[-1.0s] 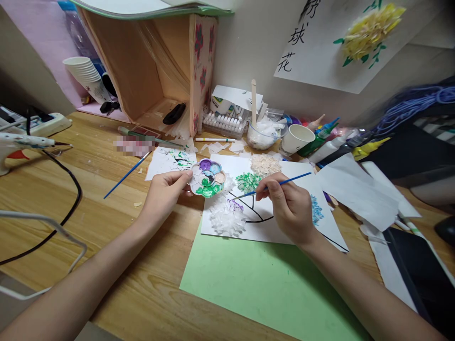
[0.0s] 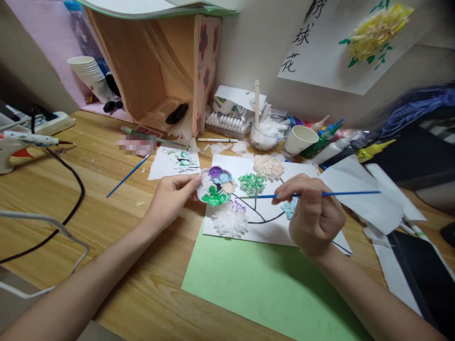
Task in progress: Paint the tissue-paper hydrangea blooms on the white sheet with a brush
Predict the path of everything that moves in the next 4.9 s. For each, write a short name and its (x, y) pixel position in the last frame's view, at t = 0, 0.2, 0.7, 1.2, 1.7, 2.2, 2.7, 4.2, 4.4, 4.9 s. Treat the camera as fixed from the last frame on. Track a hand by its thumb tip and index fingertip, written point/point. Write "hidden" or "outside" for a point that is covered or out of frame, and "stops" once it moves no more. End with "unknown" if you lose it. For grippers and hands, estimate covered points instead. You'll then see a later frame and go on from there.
blue paintbrush: (307, 195) (284, 192) (277, 194) (281, 188) (279, 187) (283, 185) (285, 187) (279, 194) (295, 196) (275, 193)
right hand: (306, 187)/(276, 200) (284, 188)/(264, 199) (276, 189)/(261, 202) (281, 183)/(263, 196) (279, 181)/(263, 198) (282, 177)/(265, 194) (281, 181)/(265, 197) (275, 194)/(256, 189) (297, 195)/(269, 194) (274, 189)/(260, 201)

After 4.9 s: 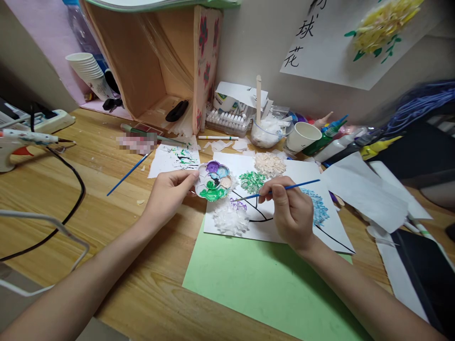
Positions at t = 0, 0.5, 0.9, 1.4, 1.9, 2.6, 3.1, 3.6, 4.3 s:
small flower-shaped paint palette: (214, 181) (214, 182) (217, 187) (206, 173) stops
blue paintbrush: (277, 191) (316, 190) (276, 193) (308, 198) (275, 192) (281, 181) (274, 187) (277, 187) (274, 189)
left hand: (205, 171)/(206, 181) (205, 172)/(206, 184) (210, 177)/(207, 192) (196, 167)/(195, 178) stops
right hand: (276, 186)/(262, 199) (316, 185)/(287, 190) (274, 195)/(257, 192) (305, 194)/(278, 202) (274, 190)/(260, 198) (287, 171)/(270, 182) (275, 181)/(261, 193) (280, 181)/(263, 192) (274, 185)/(259, 198)

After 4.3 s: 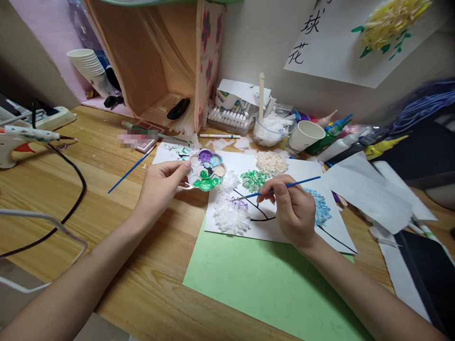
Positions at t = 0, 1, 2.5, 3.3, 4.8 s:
small flower-shaped paint palette: (207, 170) (207, 170) (208, 173) (212, 177) (208, 173)
blue paintbrush: (276, 189) (278, 192) (313, 185) (315, 194) (269, 198)
left hand: (195, 163)/(194, 174) (195, 163)/(195, 173) (197, 165)/(196, 179) (202, 168)/(202, 181) (198, 166)/(194, 180)
right hand: (276, 184)/(261, 198) (275, 188)/(262, 200) (313, 182)/(285, 186) (307, 190)/(282, 191) (266, 198)/(254, 204)

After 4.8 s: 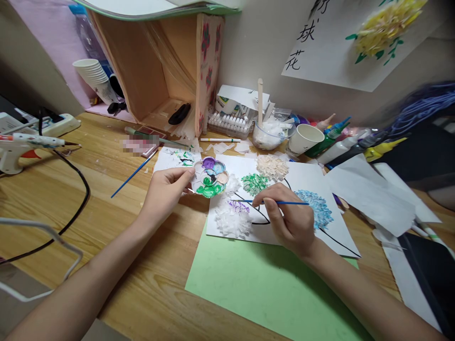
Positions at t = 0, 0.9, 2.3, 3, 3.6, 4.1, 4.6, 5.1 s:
small flower-shaped paint palette: (210, 177) (216, 185) (210, 179) stops
blue paintbrush: (270, 202) (292, 204) (277, 214) (272, 204) (272, 198) (272, 192) (279, 192) (279, 198)
left hand: (200, 170)/(196, 184) (207, 175)/(205, 189) (203, 171)/(201, 181) stops
right hand: (267, 201)/(255, 208) (289, 203)/(270, 199) (271, 211)/(257, 215) (268, 202)/(255, 207) (270, 196)/(256, 202) (271, 189)/(259, 196) (276, 189)/(262, 195) (275, 195)/(262, 204)

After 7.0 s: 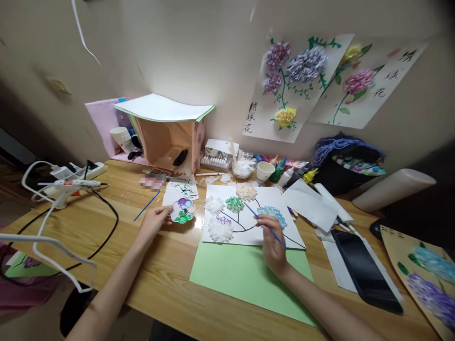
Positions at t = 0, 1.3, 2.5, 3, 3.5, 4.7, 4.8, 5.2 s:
small flower-shaped paint palette: (183, 210) (196, 198) (202, 207) (202, 207) (200, 206) (211, 219) (211, 219) (206, 213)
blue paintbrush: (267, 226) (256, 229) (260, 218) (267, 221) (265, 224) (244, 227) (245, 227) (260, 226)
left hand: (178, 206)/(176, 211) (190, 191)/(189, 199) (196, 198)/(196, 205) (197, 198)/(194, 207) (194, 197)/(194, 204) (207, 207)/(202, 219) (207, 207)/(201, 220) (201, 202)/(199, 211)
right hand: (266, 230)/(257, 225) (263, 232)/(253, 230) (261, 217)/(252, 220) (268, 217)/(263, 221) (263, 221)/(256, 225) (245, 231)/(235, 227) (246, 231)/(236, 227) (262, 226)/(255, 225)

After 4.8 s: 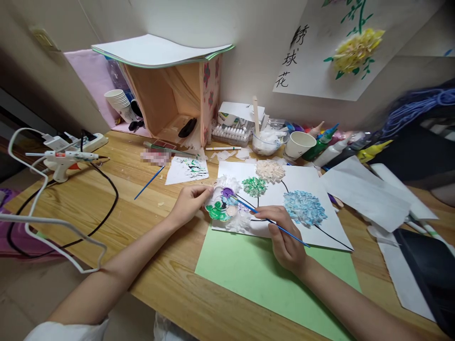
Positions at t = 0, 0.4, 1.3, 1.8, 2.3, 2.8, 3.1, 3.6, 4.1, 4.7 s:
small flower-shaped paint palette: (222, 205) (216, 196) (206, 185) (208, 186) (209, 188) (213, 191) (230, 201) (230, 203) (215, 189) (214, 189)
blue paintbrush: (269, 220) (293, 220) (301, 227) (303, 228) (303, 227) (305, 228) (283, 228) (305, 233) (307, 226) (308, 228)
left hand: (216, 188)/(209, 204) (209, 182)/(206, 193) (199, 174)/(193, 187) (200, 175)/(196, 186) (201, 176)/(198, 186) (205, 179)/(200, 192) (220, 189)/(219, 200) (221, 191)/(219, 203) (205, 180)/(202, 191) (205, 179)/(201, 191)
right hand: (269, 225)/(256, 217) (296, 220)/(284, 218) (286, 225)/(284, 224) (289, 224)/(285, 227) (289, 223)/(284, 226) (293, 225)/(286, 224) (284, 235)/(268, 219) (298, 231)/(281, 223) (303, 219)/(287, 228) (301, 220)/(285, 228)

